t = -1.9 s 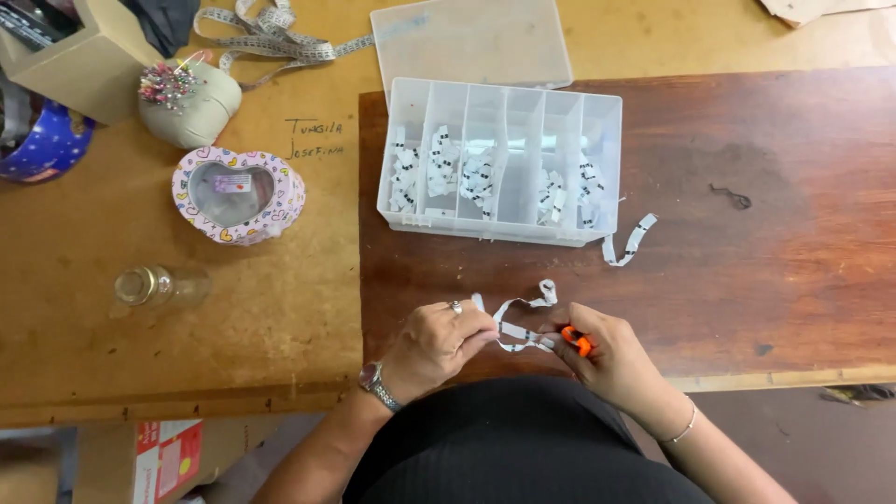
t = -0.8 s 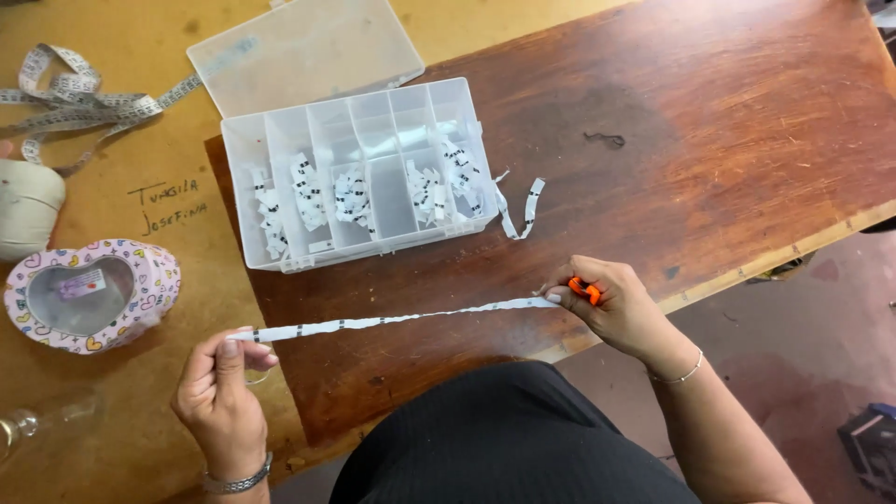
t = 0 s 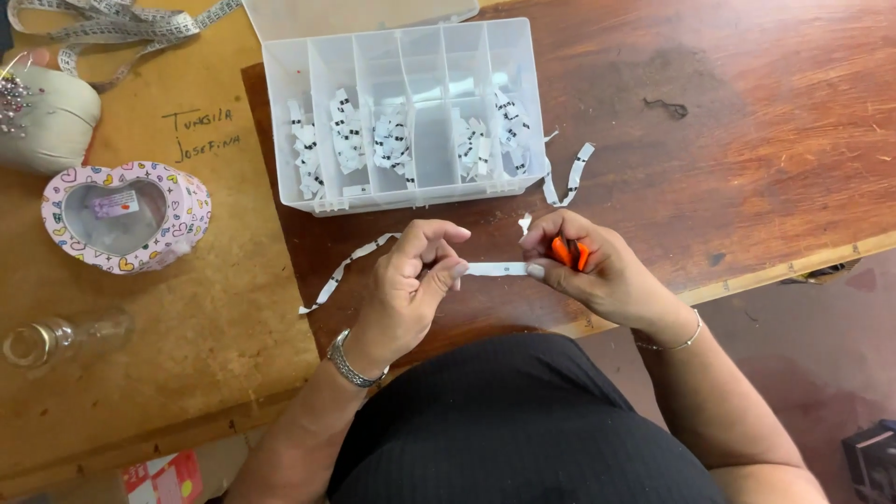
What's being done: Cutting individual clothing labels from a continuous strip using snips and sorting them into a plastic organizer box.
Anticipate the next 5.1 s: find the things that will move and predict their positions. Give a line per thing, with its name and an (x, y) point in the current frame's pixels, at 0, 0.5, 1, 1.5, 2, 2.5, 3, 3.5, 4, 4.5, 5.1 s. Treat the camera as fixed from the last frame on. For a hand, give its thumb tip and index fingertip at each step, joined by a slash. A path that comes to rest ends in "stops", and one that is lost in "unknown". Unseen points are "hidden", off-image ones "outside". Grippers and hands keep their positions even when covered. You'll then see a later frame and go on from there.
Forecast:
orange thread snips: (570, 252) (591, 237) (582, 229) (521, 203) (496, 173) (481, 175) (489, 163) (499, 149) (489, 168) (478, 170) (496, 185)
long white label strip: (479, 269) (424, 261) (450, 282) (458, 285) (444, 263) (445, 264) (446, 269) (461, 264) (469, 252) stops
left hand: (462, 259)/(466, 234) (372, 258)/(376, 245) (440, 284)/(440, 264) (486, 259)/(492, 242) (465, 208)/(446, 139) (464, 207)/(434, 127) (466, 204)/(423, 115) (471, 215)/(458, 186) (469, 207)/(448, 138) (469, 213)/(450, 142) (465, 206)/(435, 132)
right hand: (528, 268)/(526, 249) (546, 244)/(545, 235) (532, 241)/(535, 217) (495, 222)/(498, 169) (478, 184)/(479, 142) (462, 186)/(458, 147) (472, 169)/(479, 133) (465, 157)/(460, 161) (472, 185)/(476, 142) (461, 180)/(467, 152) (475, 187)/(472, 187)

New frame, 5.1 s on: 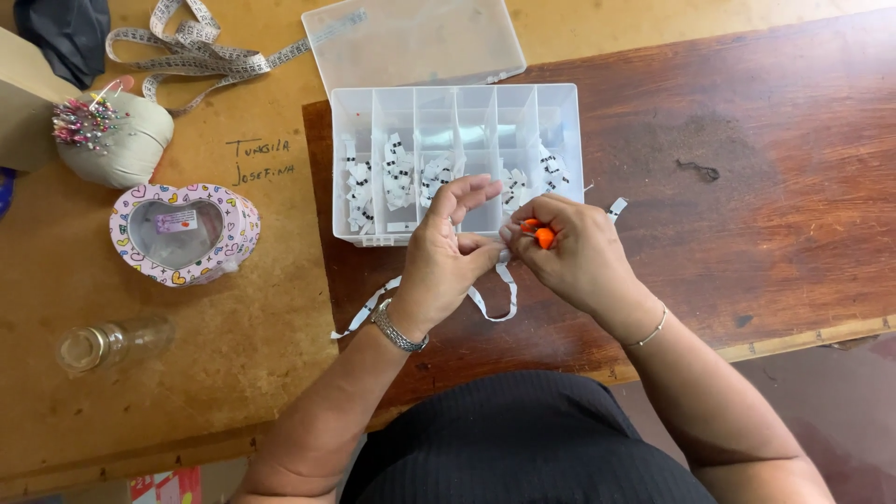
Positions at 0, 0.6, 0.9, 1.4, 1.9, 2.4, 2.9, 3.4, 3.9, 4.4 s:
orange thread snips: (538, 232) (549, 209) (532, 220) (547, 220) (540, 185) (527, 226) (545, 224) (572, 192) (556, 237) (544, 208)
long white label strip: (510, 294) (506, 281) (514, 285) (512, 289) (506, 275) (511, 275) (509, 273) (487, 258) (464, 263) (485, 260)
left hand: (506, 250)/(485, 179) (509, 253)/(497, 197) (516, 253)/(500, 190) (510, 253)/(489, 183) (519, 265)/(511, 216) (513, 256)/(505, 190) (511, 261)/(489, 176) (493, 249)/(486, 190) (467, 267)/(461, 208) (486, 259)/(478, 204)
right hand: (517, 233)/(514, 232) (528, 218)/(538, 183) (509, 228)/(517, 193) (514, 226)/(536, 196) (518, 196)/(532, 150) (513, 232)/(512, 208) (521, 225)/(513, 230) (543, 200)/(565, 158) (554, 242)/(528, 220) (532, 239)/(518, 198)

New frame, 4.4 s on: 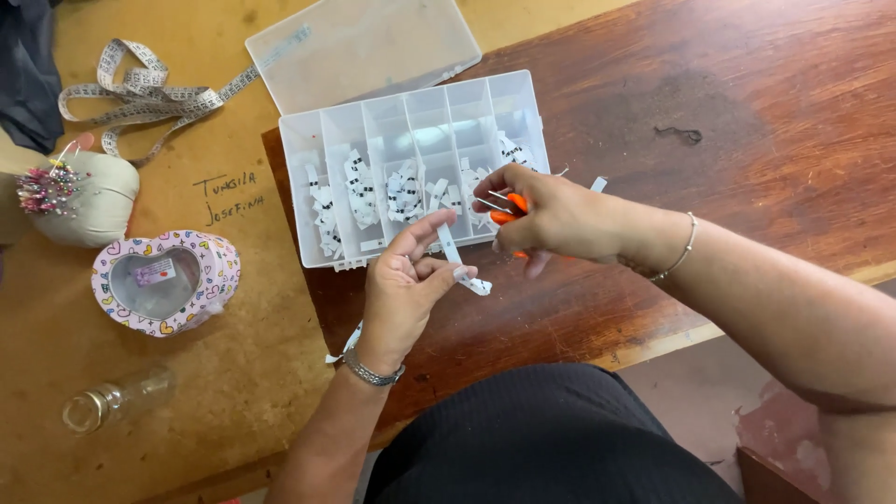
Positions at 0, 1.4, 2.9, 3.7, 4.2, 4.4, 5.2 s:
orange thread snips: (508, 209) (503, 212) (506, 219) (493, 223) (516, 235) (506, 232) (488, 230)
long white label strip: (459, 269) (459, 260) (480, 276) (475, 273) (471, 280) (474, 283) (479, 282)
left hand: (459, 268)/(443, 212) (464, 260)/(441, 191) (475, 268)/(448, 189) (484, 272)/(453, 203) (475, 267)/(440, 190) (477, 267)/(446, 193) (485, 273)/(461, 202)
right hand: (497, 245)/(483, 201) (498, 222)/(488, 189) (482, 234)/(485, 246) (477, 233)/(476, 197) (488, 236)/(493, 230) (479, 243)/(475, 246) (472, 242)/(471, 215)

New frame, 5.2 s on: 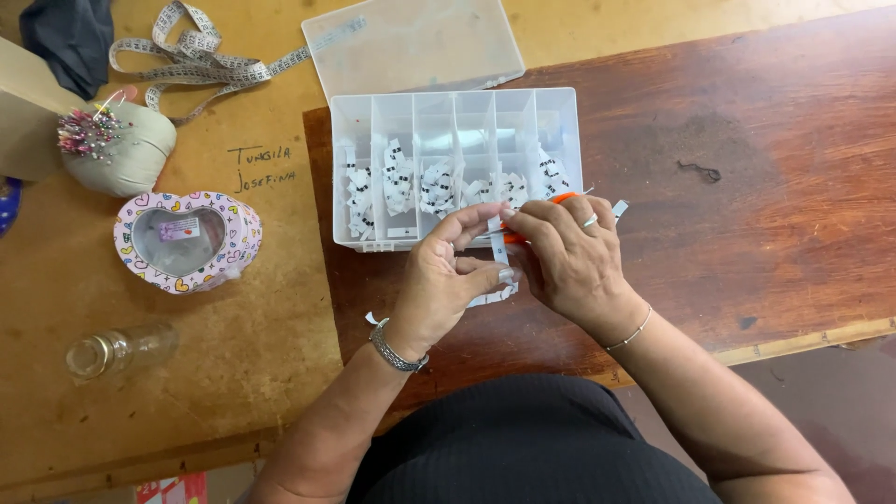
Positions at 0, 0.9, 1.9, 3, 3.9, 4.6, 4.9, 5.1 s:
orange thread snips: (521, 231) (552, 196) (549, 207) (550, 294) (560, 299) (558, 294) (541, 282) (527, 282)
long white label strip: (505, 280) (498, 273) (496, 280) (476, 309) (481, 304) (482, 303) (473, 306) (467, 309)
left hand: (513, 272)/(498, 201) (509, 271)/(500, 204) (511, 265)/(481, 172) (421, 182)/(436, 182) (440, 186)/(431, 179) (430, 158)/(428, 162) (424, 159)/(423, 165) (432, 163)/(430, 167)
right hand: (504, 241)/(507, 214) (532, 203)/(537, 170) (521, 215)/(542, 185) (522, 296)/(521, 298) (527, 300)/(532, 302) (527, 296)/(533, 298) (510, 284)/(517, 284) (502, 284)/(505, 282)

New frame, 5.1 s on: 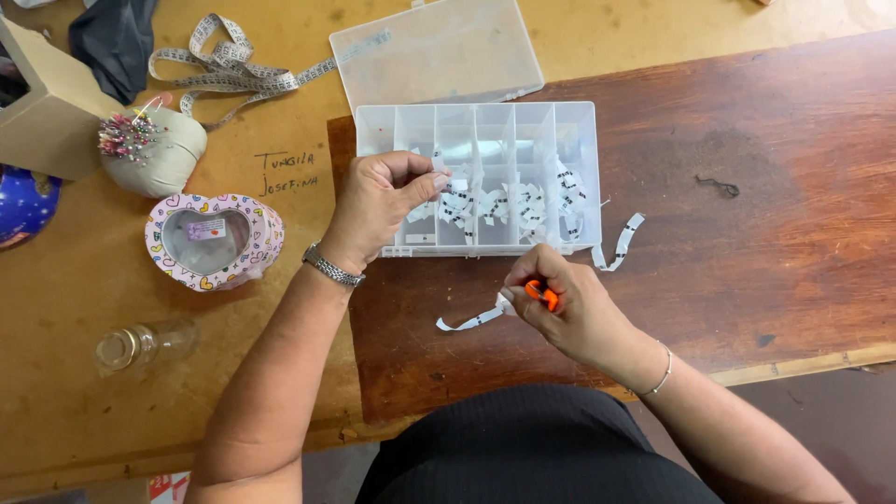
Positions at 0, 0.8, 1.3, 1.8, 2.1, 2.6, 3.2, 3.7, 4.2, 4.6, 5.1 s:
orange thread snips: (540, 294) (518, 218) (483, 189) (580, 272) (579, 271) (574, 244) (554, 246) (543, 242) (578, 251) (564, 239) (579, 242)
long white label strip: (480, 318) (476, 289) (480, 288) (499, 278) (512, 265) (502, 276) (517, 267) (519, 278) (512, 282) (523, 271) (519, 267)
small white cut label: (441, 168) (455, 180) (452, 167) hidden hidden hidden hidden hidden hidden hidden hidden
left hand: (450, 175)/(448, 178) (443, 174)/(450, 170) (437, 162)/(447, 161) (501, 196)/(497, 200) (502, 234)/(507, 247) (511, 267)/(528, 239) (528, 279)/(522, 213) (528, 277)/(522, 211) (521, 267)/(500, 192) (522, 284)/(512, 270) (525, 275)/(522, 226)
right hand: (516, 295)/(518, 293) (506, 215)/(497, 185) (481, 195)/(472, 169) (541, 265)/(533, 259) (546, 271)/(527, 225) (545, 270)/(554, 207) (534, 257)/(544, 218) (530, 251)/(534, 222) (547, 252)/(549, 242) (526, 236)/(526, 238) (556, 252)/(568, 215)

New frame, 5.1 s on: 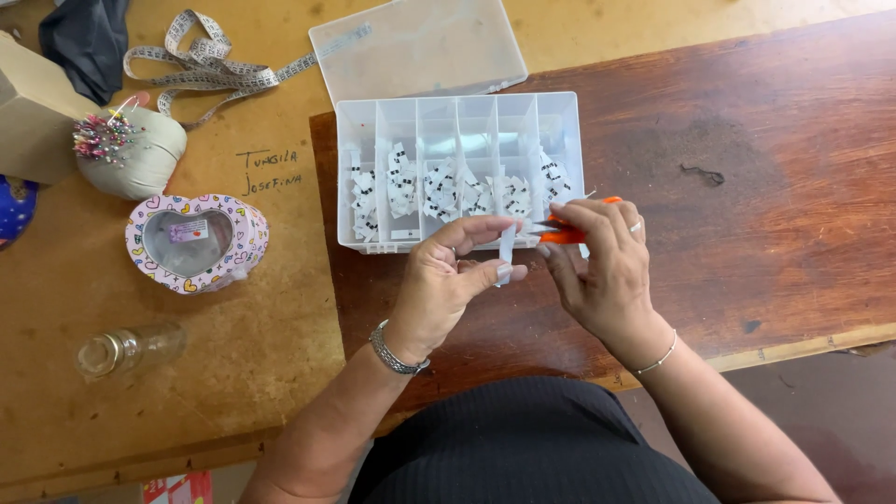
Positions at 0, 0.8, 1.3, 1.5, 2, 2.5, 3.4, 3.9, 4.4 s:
orange thread snips: (564, 231) (529, 244) (527, 242) (523, 242) (543, 237) (552, 230) (533, 242) (546, 248) (526, 249)
long white label strip: (505, 258) (503, 262) (502, 259) (503, 263) (483, 276) (511, 260) (503, 257) (501, 254) (505, 263)
left hand: (511, 266)/(507, 216) (510, 273)/(503, 213) (508, 270)/(497, 210) (504, 271)/(493, 213) (499, 257)/(486, 190) (512, 277)/(498, 260) (516, 278)/(504, 207) (513, 275)/(502, 203) (515, 274)/(501, 201)
right hand: (542, 241)/(553, 204) (516, 252)/(517, 220) (512, 249)/(517, 220) (507, 248)/(511, 226) (524, 246)/(539, 213) (511, 234)/(506, 237) (519, 248)/(523, 213) (528, 256)/(538, 222) (515, 258)/(512, 230)

